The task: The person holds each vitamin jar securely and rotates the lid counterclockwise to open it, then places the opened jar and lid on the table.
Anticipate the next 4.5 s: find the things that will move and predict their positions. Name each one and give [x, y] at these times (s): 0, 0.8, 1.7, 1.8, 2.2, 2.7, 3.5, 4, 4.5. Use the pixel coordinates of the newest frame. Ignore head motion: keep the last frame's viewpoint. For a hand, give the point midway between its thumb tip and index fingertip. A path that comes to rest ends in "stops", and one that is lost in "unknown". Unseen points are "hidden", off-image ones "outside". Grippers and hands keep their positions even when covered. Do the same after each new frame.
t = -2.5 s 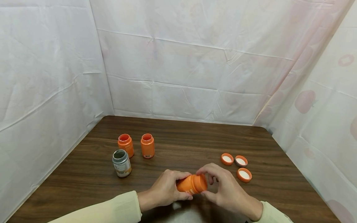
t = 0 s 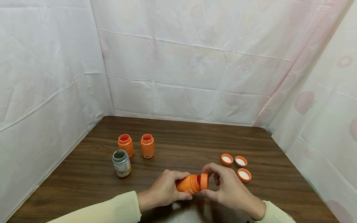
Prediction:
orange vitamin jar: [187, 185] [188, 184] [186, 180] [186, 179] [184, 177] [179, 172] [172, 168] [167, 166] [162, 164]
orange jar lid: [204, 181] [208, 182] [209, 180] [210, 180] [211, 179] [217, 175] [224, 170] [228, 171] [229, 173]
left hand: [193, 191] [193, 190] [190, 184] [190, 183] [188, 181] [183, 175] [175, 171] [169, 169] [165, 166]
right hand: [202, 186] [207, 186] [208, 184] [209, 184] [213, 184] [218, 180] [225, 174] [229, 173] [230, 176]

